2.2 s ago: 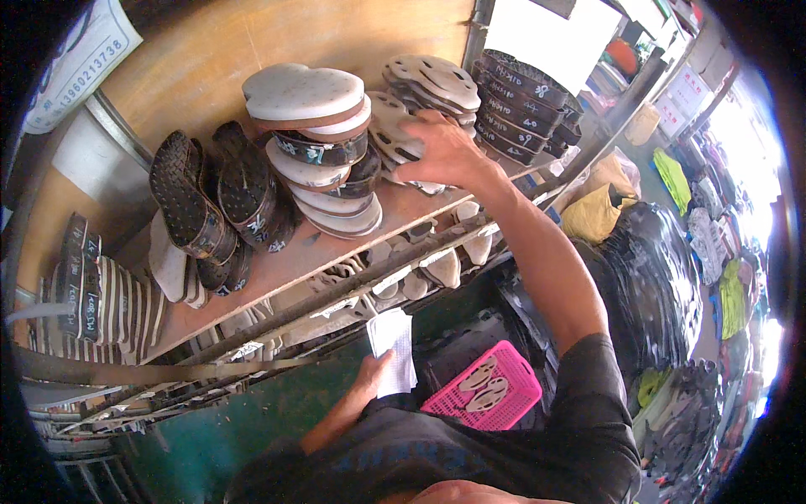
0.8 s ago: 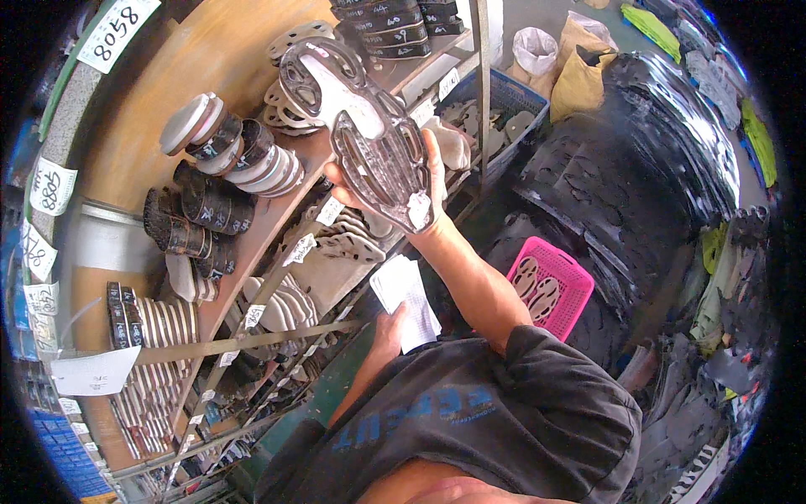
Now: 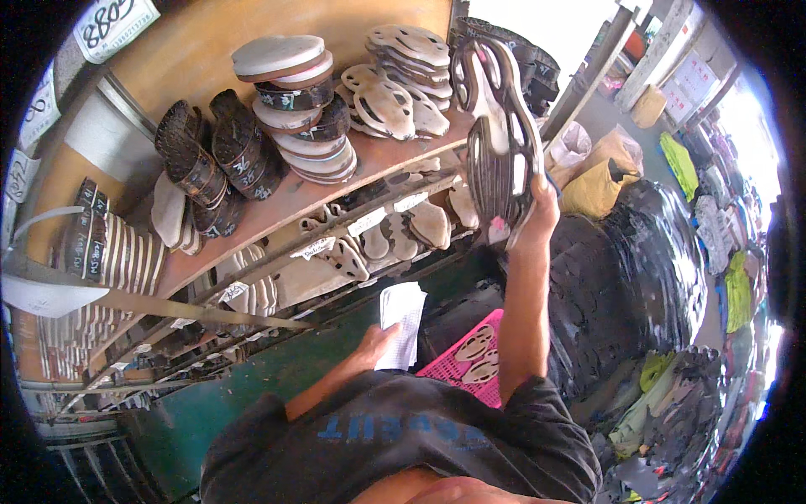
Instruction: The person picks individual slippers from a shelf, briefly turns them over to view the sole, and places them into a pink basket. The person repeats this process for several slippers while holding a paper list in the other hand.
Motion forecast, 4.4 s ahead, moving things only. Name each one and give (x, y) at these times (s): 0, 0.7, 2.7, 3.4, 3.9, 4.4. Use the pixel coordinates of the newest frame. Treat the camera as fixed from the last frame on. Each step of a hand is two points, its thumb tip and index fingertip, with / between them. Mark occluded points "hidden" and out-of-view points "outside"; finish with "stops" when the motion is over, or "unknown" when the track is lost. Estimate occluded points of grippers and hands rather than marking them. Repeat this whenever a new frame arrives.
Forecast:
white paper list: (401, 324) (374, 312) (364, 316) (365, 313) (350, 307) (359, 306)
long sole-shaped cutting die: (500, 139) (393, 25) hidden (394, 97) stops
white slotted sole die: (409, 44) (409, 44) (409, 44) (409, 44) (398, 46) (377, 69)
left hand: (398, 324)/(396, 339) (373, 311)/(374, 324) (364, 319)/(367, 326) (365, 313)/(371, 310) (349, 307)/(356, 304) (358, 307)/(364, 308)
right hand: (541, 173)/(499, 134) (401, 47)/(405, 26) (393, 65)/(385, 48) (388, 71)/(391, 56) (398, 57)/(406, 43) (375, 91)/(379, 66)

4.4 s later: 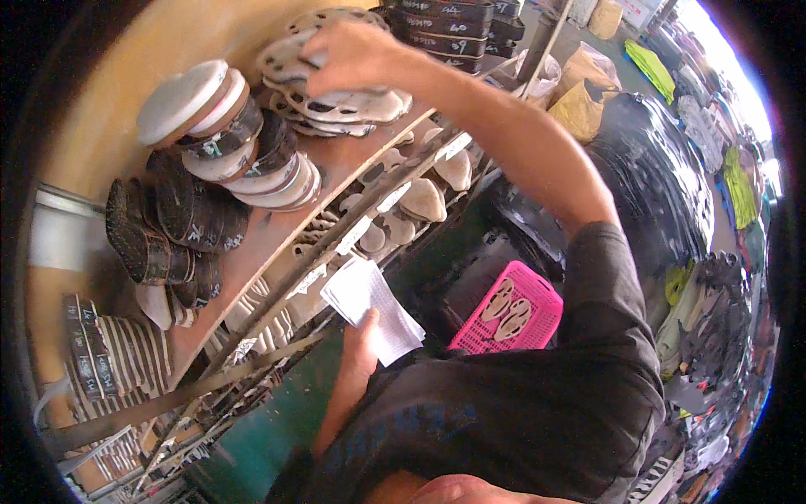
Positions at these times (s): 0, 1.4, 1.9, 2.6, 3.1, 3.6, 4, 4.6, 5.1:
white paper list: (373, 310) (373, 312) (407, 343) (431, 342) (397, 332) (409, 350) (408, 348) (433, 336) (401, 286)
white slotted sole die: (309, 60) hidden hidden hidden hidden hidden hidden (335, 99) (335, 99)
white slotted sole die: hidden (341, 89) hidden hidden hidden hidden hidden (330, 58) (330, 58)
left hand: (372, 312)/(378, 309) (377, 314)/(379, 315) (410, 343)/(409, 337) (436, 346)/(432, 341) (402, 332)/(399, 327) (414, 350)/(406, 349) (414, 348)/(404, 348) (435, 337)/(432, 348) (403, 289)/(403, 293)
right hand: (313, 87)/(310, 56) (293, 85)/(274, 67) unknown

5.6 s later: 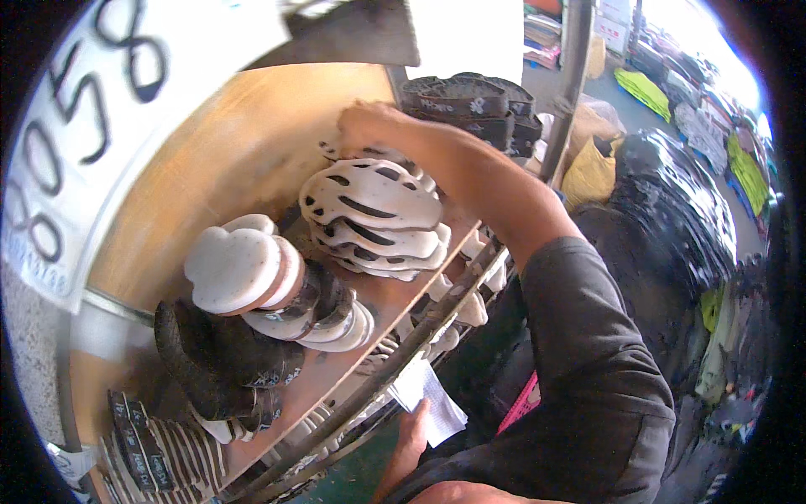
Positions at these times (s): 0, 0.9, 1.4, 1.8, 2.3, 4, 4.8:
white paper list: (428, 401) (465, 443) (453, 450) (475, 421) (444, 382) (446, 400) (441, 404)
white slotted sole die: (365, 151) (543, 421) (552, 397) (561, 393) stops
white slotted sole die: hidden hidden hidden (361, 157) (375, 162) (371, 181) (415, 186)
left hand: (425, 399)/(428, 400) (471, 448)/(463, 452) (457, 449)/(449, 460) (478, 421)/(469, 433) (447, 386)/(443, 387) (443, 404)/(446, 410) (440, 412)/(441, 411)
right hand: (348, 152)/(352, 134) (542, 411)/(553, 402) (550, 391)/(564, 386) (577, 331)/(577, 321) (365, 145)/(360, 143) (420, 218)/(386, 144) (459, 251)/(486, 159)

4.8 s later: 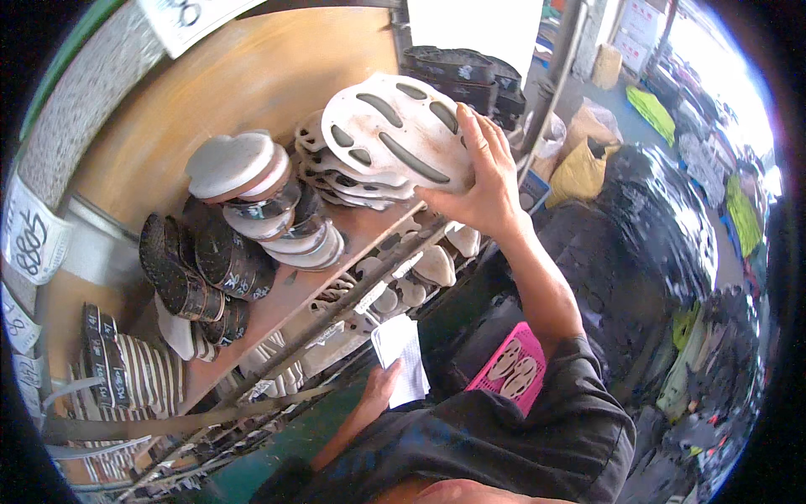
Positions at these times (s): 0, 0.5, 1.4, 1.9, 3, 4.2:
white paper list: (401, 359) (412, 376) (429, 398) (438, 391) (427, 387) (401, 366)
white slotted sole die: (399, 132) (480, 232) (529, 318) (568, 345) (536, 398) (319, 94)
left hand: (399, 366)/(400, 367) (413, 380)/(413, 376) (430, 404)/(429, 396) (439, 395)/(438, 391) (427, 394)/(428, 394) (399, 369)/(398, 375)
right hand: (429, 186)/(459, 104) (544, 304)/(501, 232) (576, 320)/(550, 306) (602, 357)/(569, 329) (565, 427)/(534, 391) (326, 119)/(330, 90)

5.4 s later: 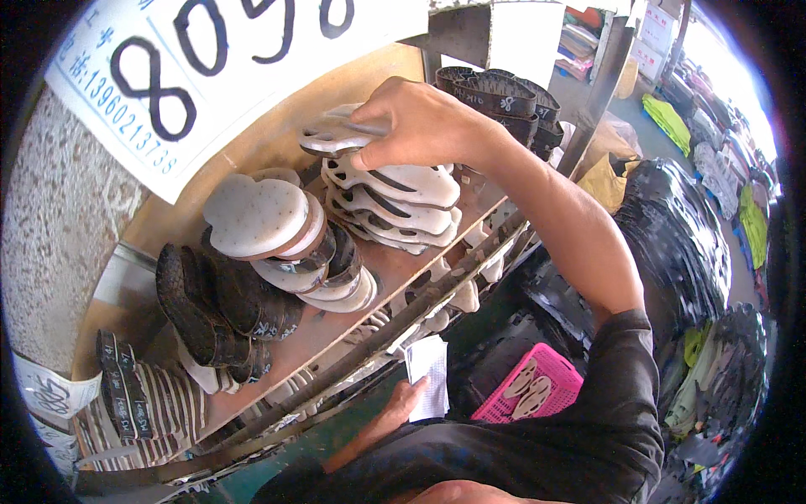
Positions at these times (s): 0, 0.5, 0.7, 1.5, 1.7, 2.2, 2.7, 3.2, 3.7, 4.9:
white paper list: (427, 377) (427, 373) (420, 381) (430, 406) (434, 403) (427, 387) (412, 386) (409, 392) (416, 389) (406, 393)
white slotted sole die: (350, 131) (365, 150) (380, 164) (410, 170) stops
white slotted sole die: hidden hidden (426, 149) (426, 149) (426, 149) (399, 139) (395, 138) (377, 107) (383, 153) (403, 148)
left hand: (428, 379)/(424, 385) (425, 376)/(423, 386) (421, 381)/(413, 391) (432, 403)/(425, 412) (436, 401)/(428, 413) (430, 387)/(423, 397) (415, 384)/(408, 395) (414, 391)/(409, 397) (418, 389)/(413, 393) (410, 392)/(402, 400)
right hand: (368, 160)/(362, 117) (370, 180)/(370, 145) (365, 194)/(375, 168) (474, 326)/(477, 319) (486, 315)/(488, 305) (396, 155)/(402, 139) (393, 153)/(396, 145) (372, 119)/(377, 96) (378, 163)/(365, 132) (368, 149)/(366, 148)

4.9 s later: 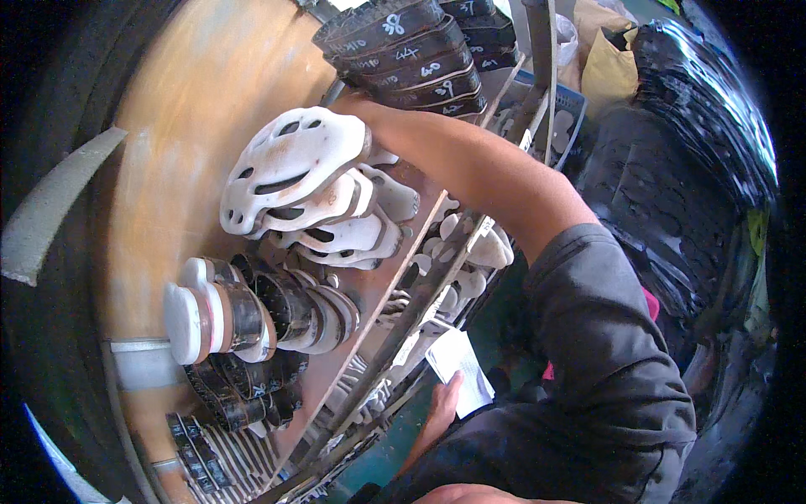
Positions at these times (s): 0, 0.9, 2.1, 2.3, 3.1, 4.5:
white paper list: (460, 372) (465, 363) (485, 384) (486, 395) (492, 411) (479, 404)
white slotted sole die: hidden (240, 64) (590, 358) (577, 383) (568, 357) (566, 402)
left hand: (462, 372)/(460, 378) (466, 367)/(466, 372) (487, 388)/(487, 378) (487, 399)/(487, 385) (494, 417)/(490, 406) (482, 408)/(476, 395)
right hand: (316, 145)/(317, 143) (232, 87)/(246, 25) (615, 303)/(567, 312) (601, 325)/(551, 345) (579, 336)/(560, 329) (588, 371)/(544, 373)

